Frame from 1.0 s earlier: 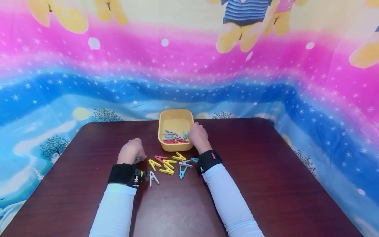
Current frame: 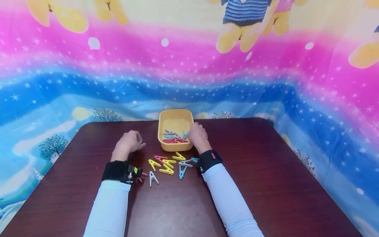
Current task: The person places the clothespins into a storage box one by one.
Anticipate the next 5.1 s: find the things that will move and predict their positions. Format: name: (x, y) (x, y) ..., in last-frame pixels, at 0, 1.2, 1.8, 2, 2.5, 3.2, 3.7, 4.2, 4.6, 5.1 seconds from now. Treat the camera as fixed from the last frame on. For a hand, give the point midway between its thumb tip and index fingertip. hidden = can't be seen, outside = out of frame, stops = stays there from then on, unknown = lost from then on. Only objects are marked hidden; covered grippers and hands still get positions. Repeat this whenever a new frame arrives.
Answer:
gray clothespin: (142, 143) (179, 134) stops
left hand: (142, 145) (179, 126) (182, 128) (182, 129) (179, 126) (157, 142) (140, 171) (145, 173) (145, 171) (147, 171)

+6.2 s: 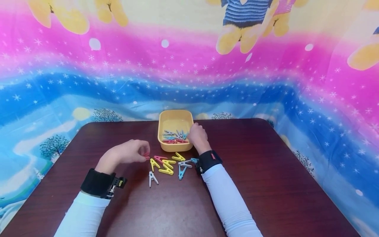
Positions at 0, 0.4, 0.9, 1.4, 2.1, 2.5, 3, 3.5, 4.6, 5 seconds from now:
red clothespin: (146, 157) (159, 135) (170, 122) (172, 126) (171, 130) stops
left hand: (149, 158) (161, 139) (173, 123) (175, 125) (164, 114) (163, 130) stops
right hand: (194, 132) (193, 133) (193, 132) (193, 132) (193, 132) (194, 132) (194, 132) (194, 132) (207, 167) (209, 167)

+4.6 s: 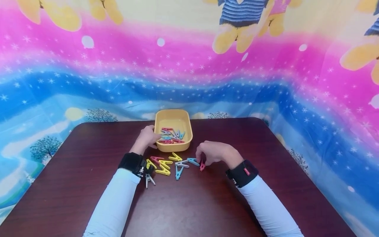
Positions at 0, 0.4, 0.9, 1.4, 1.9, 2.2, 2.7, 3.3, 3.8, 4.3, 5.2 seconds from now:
red clothespin: (203, 166) (203, 164) (201, 163) (202, 163) (202, 163) (203, 163) (197, 151) (182, 120) (181, 128) (180, 131) (181, 131)
right hand: (204, 167) (206, 166) (204, 165) (206, 166) (207, 166) (207, 165) (201, 153) (185, 121) (182, 127) (182, 130) (179, 127)

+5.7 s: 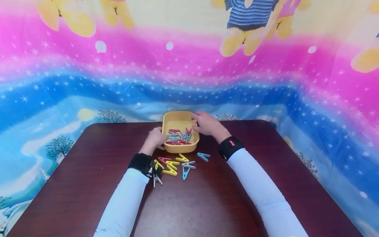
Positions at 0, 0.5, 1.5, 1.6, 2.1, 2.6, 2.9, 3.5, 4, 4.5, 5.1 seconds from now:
blue clothespin: (203, 156) (203, 156) (202, 157) (201, 156) (202, 156) (202, 156) (202, 156) (204, 154) (208, 146) (196, 127) (185, 124)
right hand: (193, 124) (206, 134) (205, 154) (204, 155) (204, 157) (205, 159) (205, 159) (207, 157) (211, 148) (199, 130) (186, 123)

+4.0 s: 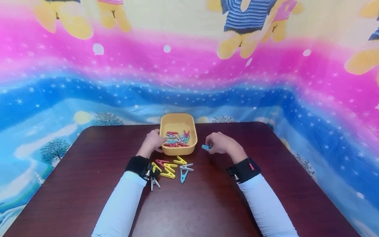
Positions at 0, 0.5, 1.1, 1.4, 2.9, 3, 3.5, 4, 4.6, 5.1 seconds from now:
blue clothespin: (206, 147) (194, 129) (183, 126) (181, 132) stops
right hand: (209, 150) (197, 132) (184, 125) (181, 128) (181, 122) (181, 122) (180, 143) (188, 166) (187, 169) (186, 170)

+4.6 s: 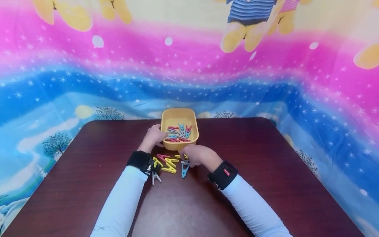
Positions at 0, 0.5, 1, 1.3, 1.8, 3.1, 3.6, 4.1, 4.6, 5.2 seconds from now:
gray clothespin: (185, 162) (185, 163) (186, 164) (186, 164) (186, 161) (188, 125) (185, 127) (183, 130) stops
right hand: (188, 165) (188, 166) (188, 168) (189, 167) (189, 165) (190, 128) (190, 127) (189, 130) stops

